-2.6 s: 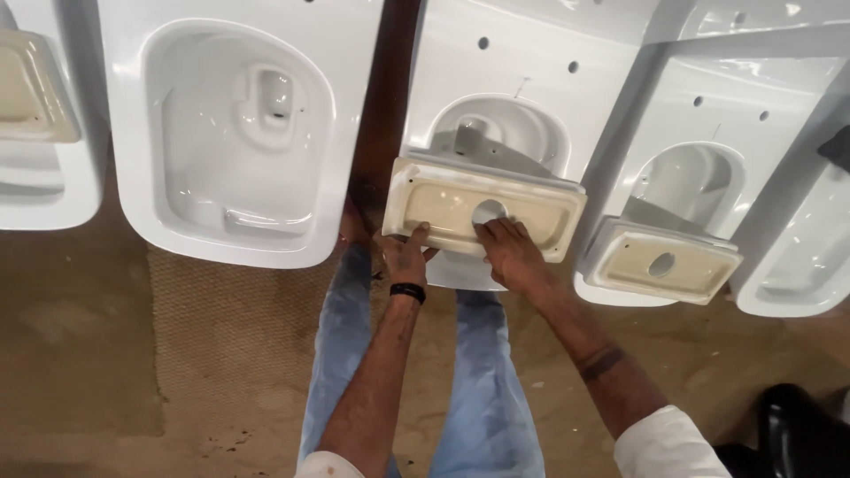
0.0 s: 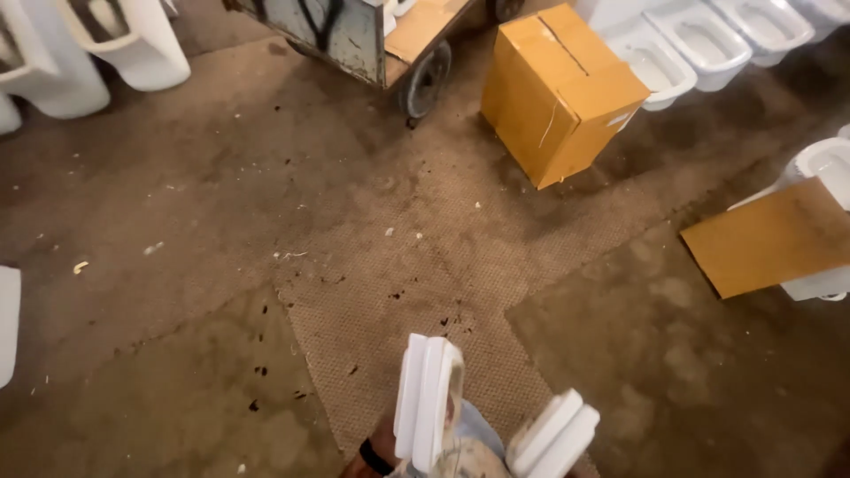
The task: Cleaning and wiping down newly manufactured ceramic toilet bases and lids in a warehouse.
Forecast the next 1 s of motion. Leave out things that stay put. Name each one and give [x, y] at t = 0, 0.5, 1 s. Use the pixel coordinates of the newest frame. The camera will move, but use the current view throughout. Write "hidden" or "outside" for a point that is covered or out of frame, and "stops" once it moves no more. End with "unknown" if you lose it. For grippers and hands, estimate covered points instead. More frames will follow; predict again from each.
stacked white ceramic tank lids: hidden [426, 122] outside

